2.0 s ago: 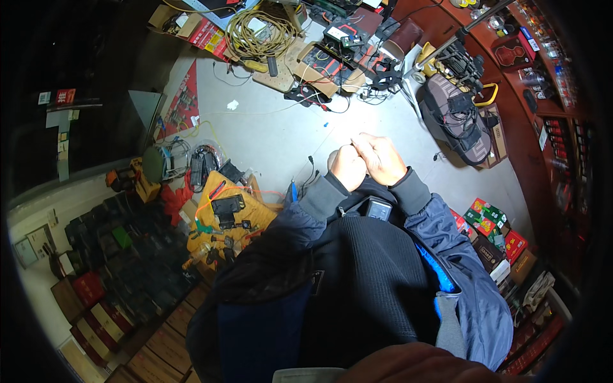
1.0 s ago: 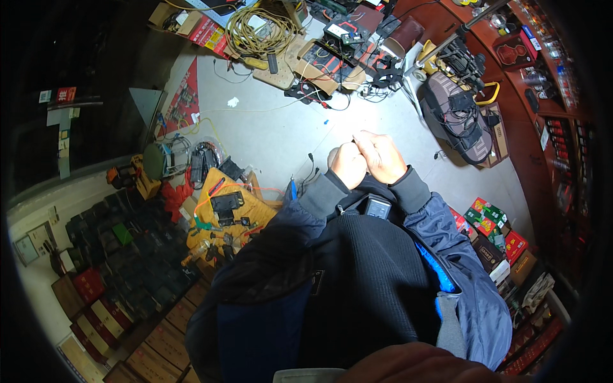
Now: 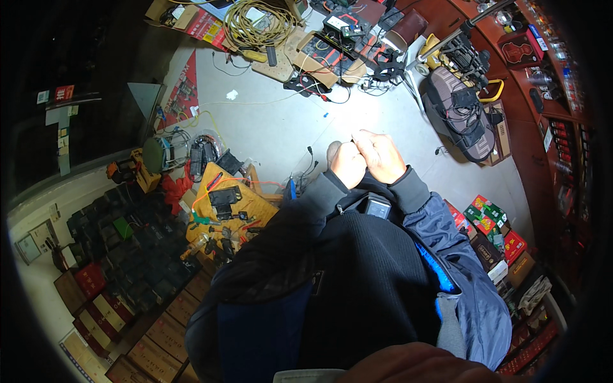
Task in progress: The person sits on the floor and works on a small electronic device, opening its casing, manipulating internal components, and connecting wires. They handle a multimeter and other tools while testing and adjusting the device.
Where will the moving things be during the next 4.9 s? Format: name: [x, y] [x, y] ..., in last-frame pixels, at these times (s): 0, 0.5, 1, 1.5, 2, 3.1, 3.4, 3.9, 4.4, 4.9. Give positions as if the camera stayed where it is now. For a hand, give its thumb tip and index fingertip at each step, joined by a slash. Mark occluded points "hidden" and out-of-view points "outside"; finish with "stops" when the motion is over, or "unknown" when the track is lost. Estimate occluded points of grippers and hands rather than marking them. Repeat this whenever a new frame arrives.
white power strip: [365, 84] [365, 84] [365, 84] [365, 84] [363, 92] [355, 94] stops
left hand: [357, 153]/[363, 155] [375, 142]/[380, 145] [352, 117]/[354, 110] [353, 109]/[350, 109] [356, 106]/[354, 103] [364, 91]/[352, 93] [364, 92]/[354, 91] stops
right hand: [358, 139]/[359, 146] [366, 126]/[367, 136] [371, 112]/[375, 111] [373, 103]/[378, 93] [372, 101]/[374, 98] [355, 105]/[358, 101] [356, 103]/[355, 97] stops

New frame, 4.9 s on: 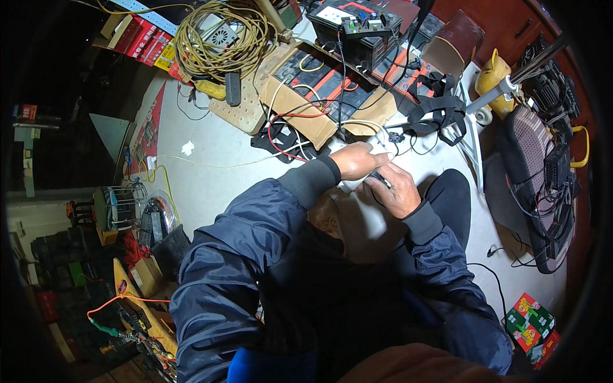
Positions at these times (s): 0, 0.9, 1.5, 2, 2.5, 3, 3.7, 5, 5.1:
white power strip: [367, 163] [366, 164] [366, 164] [366, 164] [366, 162] [368, 163] [366, 166] [380, 167] [380, 161]
left hand: [387, 155]/[375, 164] [387, 155]/[374, 162] [388, 156]/[375, 166] [388, 156]/[375, 167] [386, 156]/[371, 160] [387, 156]/[370, 162] [390, 160]/[364, 150] [375, 172]/[376, 160] [370, 178]/[371, 165]
right hand: [370, 182]/[369, 173] [372, 182]/[369, 170] [371, 181]/[369, 173] [370, 182]/[369, 174] [370, 181]/[368, 172] [371, 183]/[370, 172] [365, 191]/[365, 175] [383, 164]/[388, 149] [381, 164]/[388, 152]

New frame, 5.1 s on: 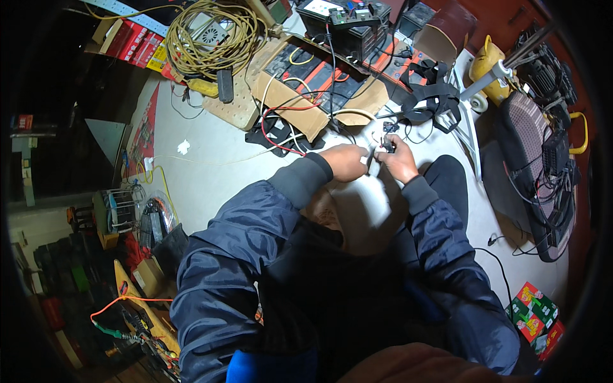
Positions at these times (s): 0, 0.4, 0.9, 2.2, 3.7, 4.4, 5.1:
black battery charger with open casing: [354, 18] [354, 18] hidden [360, 17] [458, 133] [439, 151] [421, 148]
left hand: [364, 168]/[365, 155] [360, 155]/[355, 143] [330, 110]/[324, 105] [309, 88]/[307, 86] [360, 106]/[347, 110] [382, 124]/[382, 130] [377, 119]/[378, 120]
right hand: [376, 154]/[382, 141] [397, 135]/[400, 125] [441, 112]/[441, 102] [382, 21]/outside [475, 162]/[482, 117] [459, 171]/[459, 131] [442, 169]/[440, 129]

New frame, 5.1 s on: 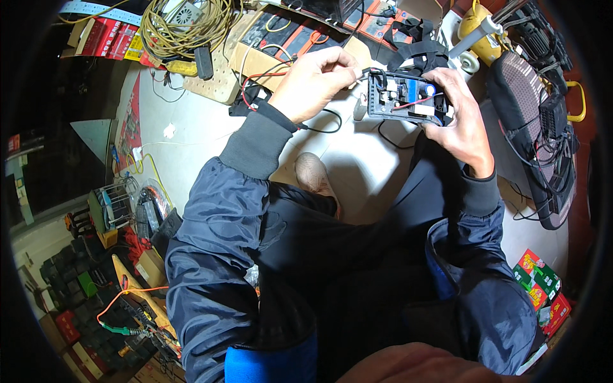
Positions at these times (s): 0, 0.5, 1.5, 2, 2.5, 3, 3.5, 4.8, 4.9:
black battery charger with open casing: [407, 98] [393, 91] [400, 91] [391, 94] [399, 83] [392, 91] [393, 94] [387, 98] [385, 97]
left hand: [357, 71]/[359, 74] [364, 73]/[347, 62] [353, 91]/[357, 89] [347, 80]/[348, 74] [334, 60]/[340, 49] [341, 73]/[343, 75] [342, 73]/[344, 69] [347, 78]/[356, 71] [347, 77]/[355, 70]
right hand: [434, 123]/[428, 81] [421, 116]/[417, 72] [426, 117]/[424, 72] [419, 118]/[414, 73] [424, 111]/[424, 67] [421, 115]/[417, 70] [419, 120]/[418, 74] [417, 123]/[413, 76] [416, 123]/[411, 76]

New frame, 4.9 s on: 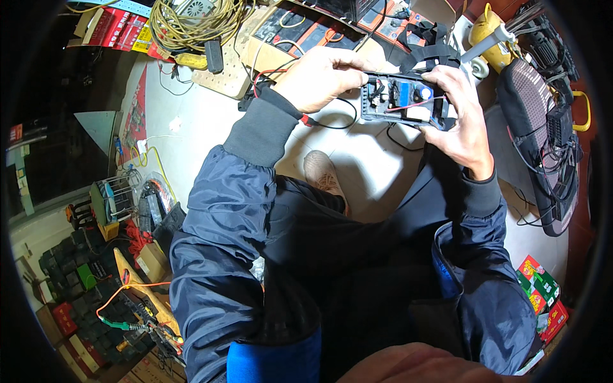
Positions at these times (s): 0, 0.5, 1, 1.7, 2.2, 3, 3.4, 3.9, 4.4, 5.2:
black battery charger with open casing: [403, 99] [408, 82] [395, 79] [396, 79] [376, 92] [373, 64] [343, 67] [354, 77] [324, 66] [331, 70]
left hand: [366, 77]/[374, 70] [342, 41]/[346, 54] [369, 61]/[367, 67] [365, 60]/[370, 65] [357, 64]/[364, 61] [337, 35]/[364, 40] [337, 43]/[356, 43] [356, 57]/[376, 53] [322, 42]/[331, 40] [334, 48]/[343, 46]
right hand: [432, 125]/[430, 79] [424, 111]/[433, 71] [410, 110]/[423, 68] [411, 112]/[423, 69] [384, 125]/[406, 79] [396, 95]/[400, 63] [406, 91]/[388, 71] [399, 82]/[386, 81] [379, 111]/[376, 106] [376, 104]/[378, 111]

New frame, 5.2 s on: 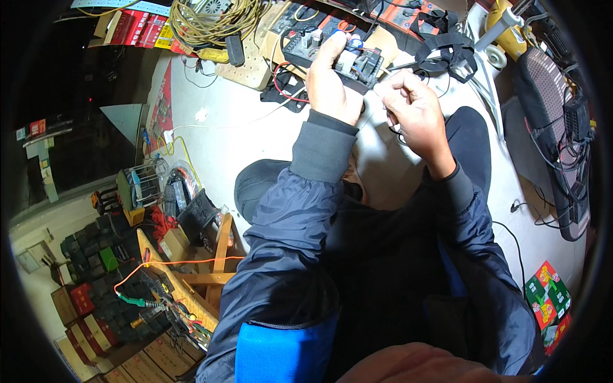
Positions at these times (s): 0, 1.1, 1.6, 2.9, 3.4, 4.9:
black battery charger with open casing: [335, 59] [393, 69] [399, 76] [408, 78] [409, 78] [366, 77]
left hand: [336, 38]/[345, 36] [342, 35]/[373, 24] [356, 36]/[380, 39] [360, 41]/[380, 42] [368, 47]/[380, 42] [299, 54]/[364, 38]
right hand: [380, 90]/[383, 97] [411, 98]/[411, 51] [432, 78]/[398, 85] [434, 82]/[400, 79] [434, 81]/[398, 81] [406, 99]/[403, 77]

